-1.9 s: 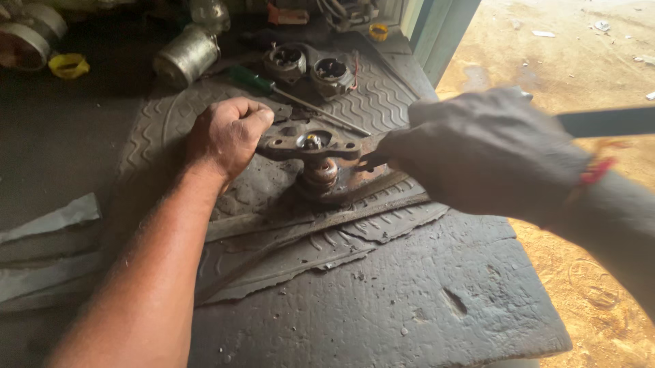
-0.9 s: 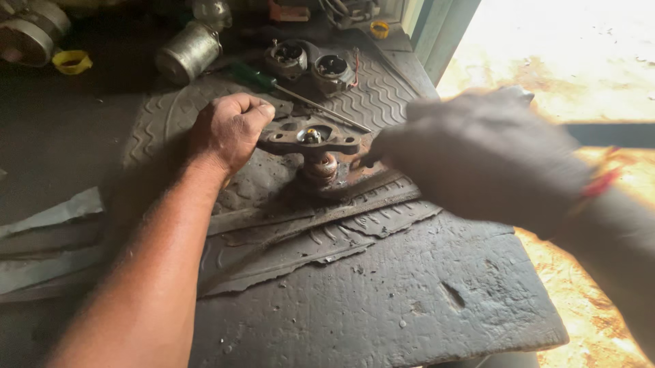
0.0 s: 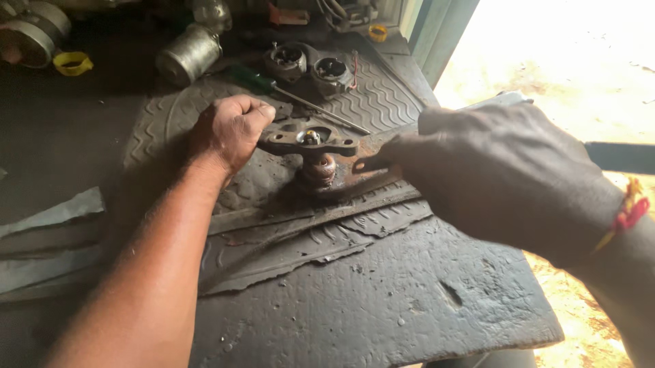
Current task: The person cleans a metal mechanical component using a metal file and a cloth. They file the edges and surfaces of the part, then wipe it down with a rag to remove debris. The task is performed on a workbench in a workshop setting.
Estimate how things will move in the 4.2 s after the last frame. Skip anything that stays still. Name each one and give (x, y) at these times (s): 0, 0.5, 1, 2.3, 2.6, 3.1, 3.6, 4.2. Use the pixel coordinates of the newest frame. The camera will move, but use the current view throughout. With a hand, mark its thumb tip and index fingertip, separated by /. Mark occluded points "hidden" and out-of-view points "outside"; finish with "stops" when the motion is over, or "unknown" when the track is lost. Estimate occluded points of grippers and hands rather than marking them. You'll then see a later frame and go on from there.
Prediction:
rusty metal suspension arm with ball joint: (368, 172) (364, 170) (352, 171) (343, 167) (377, 143) (387, 141) (388, 142) (340, 155)
flat metal file blade: (606, 156) (553, 168) (507, 196) (511, 211) (509, 229) (505, 226) (513, 223) (503, 189)
right hand: (419, 157)/(401, 163) (396, 150)/(383, 156) (380, 160)/(371, 158) (375, 159)/(350, 159) (369, 173)/(350, 169) (364, 173)/(352, 170) (371, 172)/(361, 170) (365, 149)/(371, 155)

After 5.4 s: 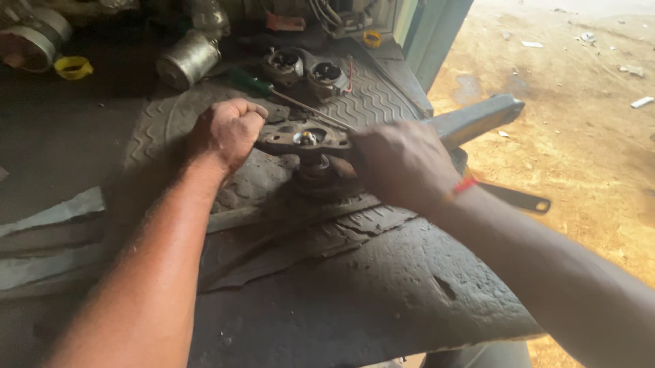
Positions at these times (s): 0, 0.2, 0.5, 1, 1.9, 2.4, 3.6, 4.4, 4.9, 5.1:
rusty metal suspension arm with ball joint: (338, 162) (386, 155) (383, 149) (397, 151) (386, 152) (365, 158) (363, 172) (343, 174) (381, 144) (385, 146)
flat metal file blade: (491, 192) (556, 229) (559, 256) (380, 170) (536, 190) (517, 135) (510, 118) (487, 112) (489, 175) (495, 163)
left hand: (258, 116)/(263, 113) (258, 115)/(264, 112) (259, 117)/(265, 115) (255, 117)/(267, 113) (256, 118)/(263, 112) (258, 118)/(265, 114) (256, 123)/(263, 116) (256, 115)/(259, 110) (223, 75)/(225, 83) (223, 25)/(225, 14)
right hand: (343, 161)/(363, 157) (377, 221)/(362, 211) (400, 192)/(386, 154) (410, 202)/(397, 160) (395, 190)/(364, 172) (374, 171)/(358, 167) (371, 154)/(358, 145) (352, 148)/(346, 153) (374, 181)/(364, 165) (377, 186)/(371, 168)

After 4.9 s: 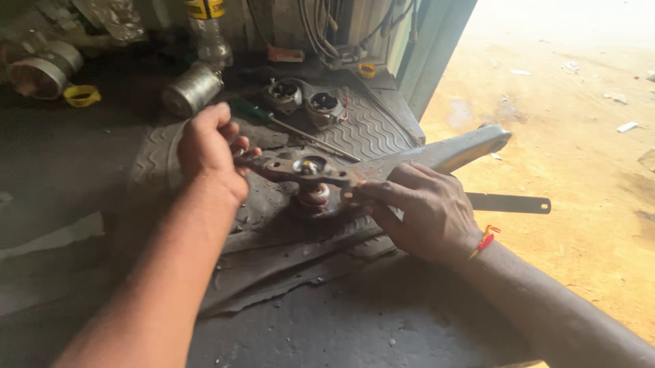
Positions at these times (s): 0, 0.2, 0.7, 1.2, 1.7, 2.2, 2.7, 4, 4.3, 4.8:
rusty metal suspension arm with ball joint: (377, 170) (380, 174) (368, 207) (332, 196) (322, 193) (378, 213) (372, 210) (371, 223) (368, 207) (381, 196)
flat metal file blade: (481, 202) (486, 192) (438, 201) (512, 166) (491, 140) (526, 123) (538, 122) (441, 108) (580, 181) (544, 175)
left hand: (224, 105)/(226, 112) (226, 64)/(228, 53) (250, 74)/(242, 59) (253, 90)/(264, 79) (259, 93)/(268, 80) (256, 97)/(265, 79) (252, 100)/(260, 83) (246, 107)/(257, 83) (245, 100)/(252, 82) (237, 98)/(241, 92)
right hand: (371, 207)/(360, 192) (374, 213)/(367, 196) (452, 223)/(438, 204) (361, 195)/(360, 184) (341, 189)/(361, 186) (363, 176)/(375, 176) (361, 172)/(361, 172) (304, 178)/(324, 172) (400, 180)/(393, 167) (420, 134)/(424, 126)

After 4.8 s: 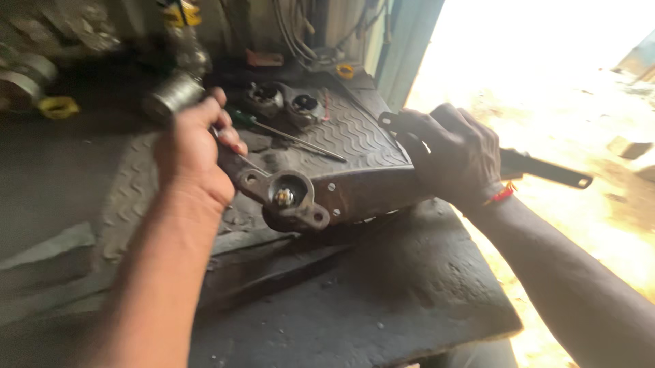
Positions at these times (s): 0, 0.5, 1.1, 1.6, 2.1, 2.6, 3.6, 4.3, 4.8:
rusty metal suspension arm with ball joint: (363, 192) (350, 191) (348, 190) (355, 188) (360, 185) (340, 184) (325, 190) (310, 192) (356, 184)
flat metal file blade: (512, 163) (500, 201) (520, 225) (507, 248) (484, 252) (467, 202) (467, 196) (437, 180) (462, 224)
left hand: (216, 103)/(219, 98) (224, 130)/(225, 134) (230, 124)/(236, 129) (237, 124)/(241, 130) (246, 128)/(245, 144) stops
right hand: (396, 130)/(399, 122) (390, 183)/(380, 172) (400, 188)/(384, 177) (384, 222)/(371, 198) (373, 228)/(365, 216) (340, 208)/(336, 205) (347, 198)/(340, 205) (320, 187)/(320, 182) (342, 233)/(328, 217)

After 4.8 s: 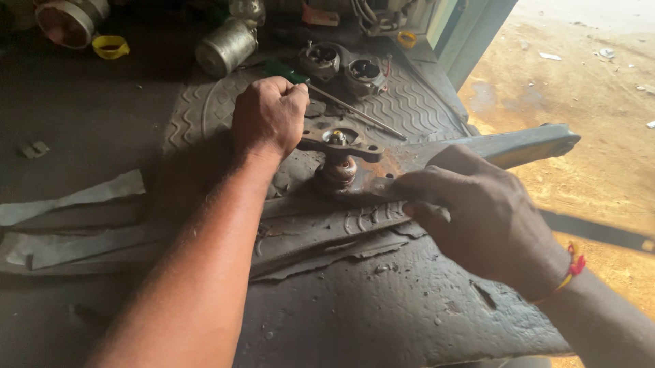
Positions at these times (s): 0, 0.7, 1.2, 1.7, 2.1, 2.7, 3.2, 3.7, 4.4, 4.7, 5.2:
rusty metal suspension arm with ball joint: (409, 162) (379, 163) (384, 165) (377, 177) (389, 175) (399, 169) (400, 164) (396, 171) (382, 173) (369, 167) (380, 168)
flat metal file blade: (553, 221) (527, 185) (524, 190) (552, 194) (553, 186) (578, 232) (577, 242) (579, 261) (403, 154) (392, 144) (400, 149)
left hand: (303, 85)/(297, 98) (300, 85)/(298, 101) (297, 86)/(296, 99) (298, 90)/(293, 103) (299, 90)/(297, 107) (305, 99)/(292, 113) (303, 93)/(292, 110) (304, 94)/(291, 106) stops
right hand: (402, 212)/(389, 192) (383, 204)/(373, 190) (377, 205)/(358, 194) (420, 168)/(410, 154) (440, 160)/(432, 132) (462, 141)/(448, 131) (442, 149)/(425, 135) (432, 163)/(414, 147) (422, 164)/(399, 151) (415, 161)/(394, 144) (419, 165)/(404, 154)

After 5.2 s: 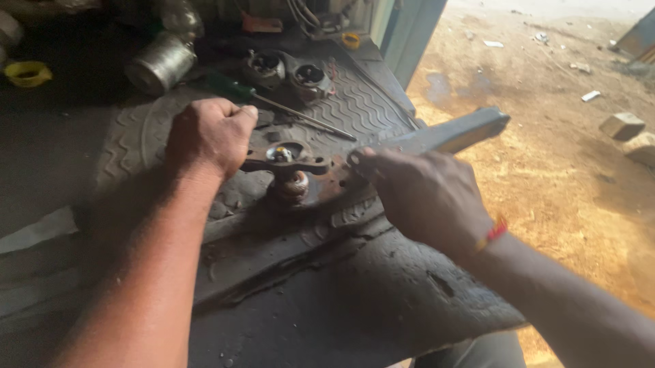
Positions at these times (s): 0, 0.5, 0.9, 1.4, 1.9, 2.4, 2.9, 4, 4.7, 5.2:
rusty metal suspension arm with ball joint: (343, 178) (335, 176) (329, 179) (364, 172) (376, 173) (368, 165) (376, 156) (358, 167) stops
flat metal file blade: (355, 159) (343, 150) (343, 150) (402, 139) (438, 127) (414, 131) (523, 271) (356, 108) (436, 164) (438, 168)
dark cloth rag: (268, 44) (268, 44) (268, 44) (268, 44) (268, 44) (268, 44) (268, 44) (306, 44) outside (453, 108)
left hand: (252, 112)/(244, 125) (251, 112)/(243, 125) (254, 112)/(246, 127) (250, 111)/(240, 124) (252, 112)/(245, 124) (247, 109)/(242, 121) (241, 106)/(235, 120) (287, 73)/(278, 64) outside (439, 132)/(449, 118)
right hand: (375, 173)/(361, 164) (363, 165)/(350, 156) (365, 167)/(356, 165) (414, 148)/(393, 151) (441, 128)/(435, 138) (437, 140)/(433, 138) (346, 198)/(335, 165) (362, 120)/(356, 104) (449, 72)/(447, 50) (481, 78)/(492, 61)

